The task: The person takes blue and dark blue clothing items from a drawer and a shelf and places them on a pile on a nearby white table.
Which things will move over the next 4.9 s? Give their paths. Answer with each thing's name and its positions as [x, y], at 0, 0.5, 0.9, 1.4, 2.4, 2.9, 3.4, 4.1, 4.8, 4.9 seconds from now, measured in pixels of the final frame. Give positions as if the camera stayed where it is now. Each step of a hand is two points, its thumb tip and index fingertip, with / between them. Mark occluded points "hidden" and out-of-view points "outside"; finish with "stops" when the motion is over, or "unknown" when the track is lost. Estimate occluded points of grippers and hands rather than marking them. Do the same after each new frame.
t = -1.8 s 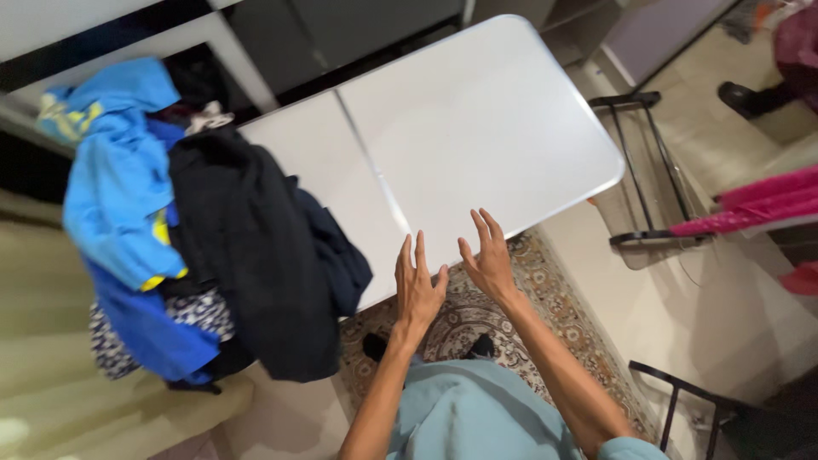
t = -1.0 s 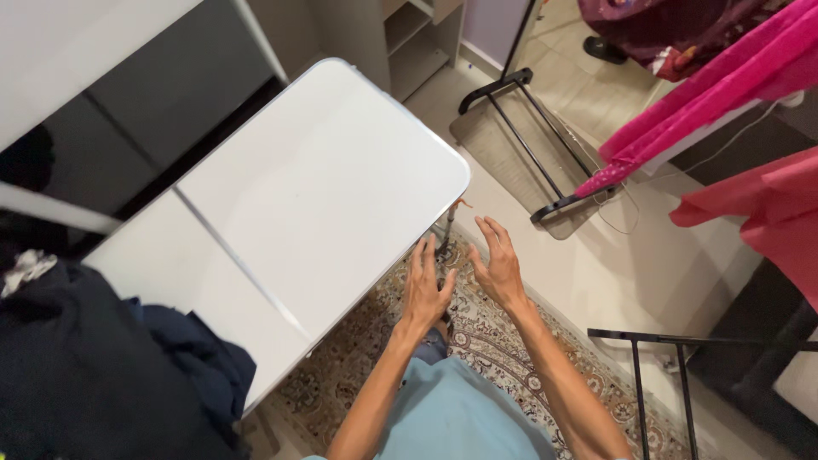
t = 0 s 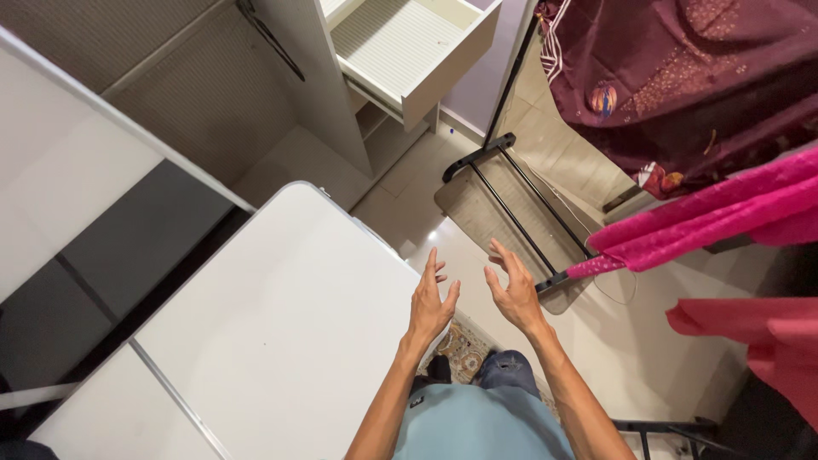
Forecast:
left hand: [458, 283]/[431, 248] [472, 182]/[440, 158] [489, 125]/[453, 103] [441, 35]/[405, 12] outside outside outside outside outside outside
right hand: [487, 269]/[493, 239] [511, 158]/[510, 128] [518, 85]/[515, 54] outside unknown

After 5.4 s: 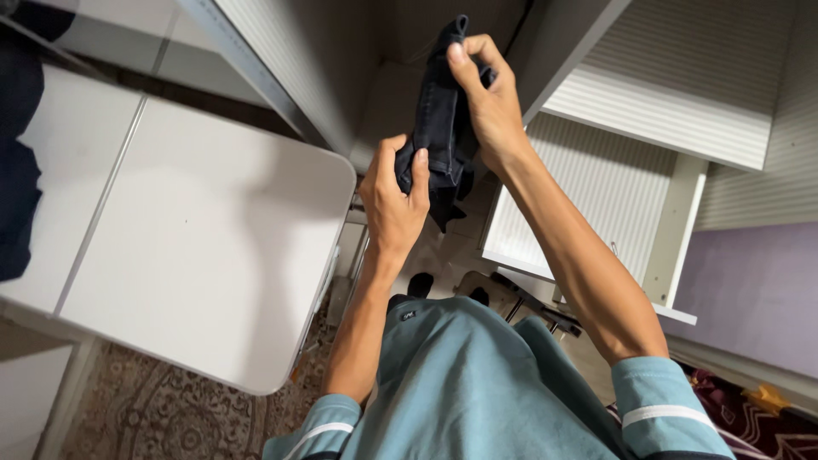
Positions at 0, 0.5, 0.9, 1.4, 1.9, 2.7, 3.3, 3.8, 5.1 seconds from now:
dark grey jeans: [444, 121] [400, 171] [367, 202] [298, 263] [188, 378] outside outside outside outside
left hand: [420, 150]/[405, 138] [316, 190]/[314, 189] [346, 290]/[280, 233] [208, 366]/[212, 372] outside outside outside outside outside
right hand: [451, 53]/[451, 66] [442, 35]/[445, 83] [278, 84]/[298, 134] [151, 150]/[194, 164] [57, 451]/[65, 437] outside outside outside outside

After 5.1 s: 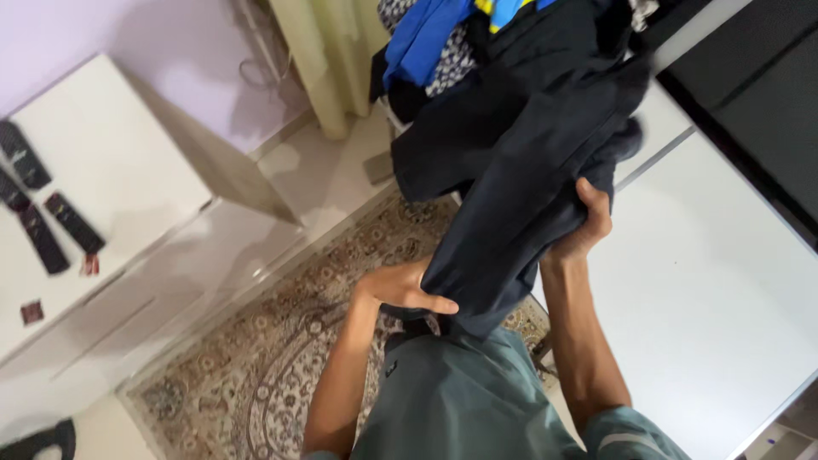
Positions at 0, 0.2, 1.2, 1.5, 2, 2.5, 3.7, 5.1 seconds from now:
dark grey jeans: [537, 192] [544, 138] [543, 100] stops
left hand: [456, 311]/[472, 253] [451, 240]/[456, 201] [445, 111]/[436, 76] [458, 100]/[455, 66] [502, 211]/[522, 196] [521, 438]/[554, 432] outside outside
right hand: [583, 185]/[563, 147] [576, 97]/[578, 74] [573, 20]/[614, 45] [565, 94]/[585, 109] [523, 255]/[528, 260] outside outside outside

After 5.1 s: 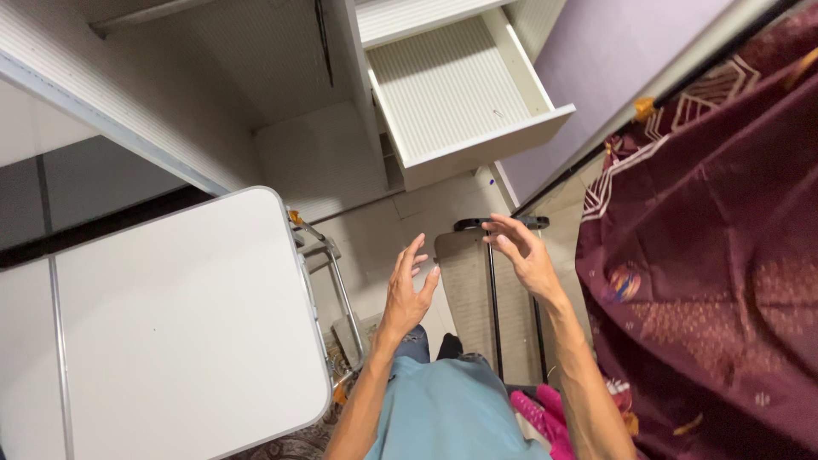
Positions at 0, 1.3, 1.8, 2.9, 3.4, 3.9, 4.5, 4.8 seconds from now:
navy trousers: hidden hidden outside [374, 206] [317, 364] outside outside outside
left hand: [436, 270]/[421, 235] [425, 54]/[418, 45] outside [394, 213]/[377, 213] [326, 369]/[323, 359] outside outside outside

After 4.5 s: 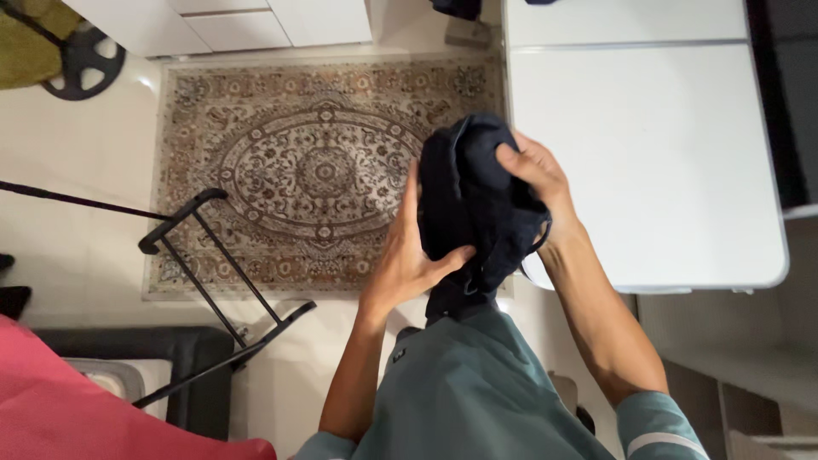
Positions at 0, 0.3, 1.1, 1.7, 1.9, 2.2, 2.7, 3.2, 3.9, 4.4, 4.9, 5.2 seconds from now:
navy trousers: [476, 211] [459, 166] [385, 19] outside outside outside outside outside outside stops
left hand: [468, 244]/[411, 159] [434, 170]/[395, 96] outside outside outside outside outside outside outside outside outside outside
right hand: [501, 149]/[477, 136] [456, 69]/[433, 66] outside outside outside outside outside outside outside outside outside [374, 56]/[389, 74]

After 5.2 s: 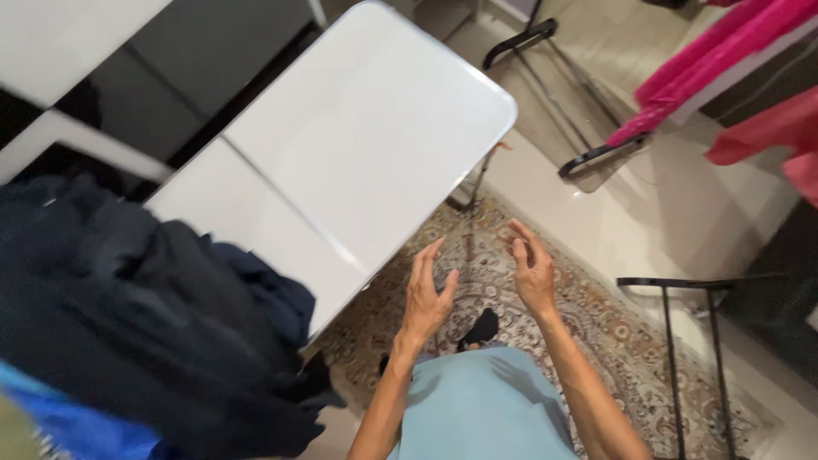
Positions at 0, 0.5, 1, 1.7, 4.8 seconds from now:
left hand: [453, 274]/[439, 241] [610, 209]/[595, 175] [679, 105]/[662, 67] outside outside
right hand: [517, 241]/[513, 222] [684, 202]/[674, 187] [734, 101]/[727, 84] outside outside

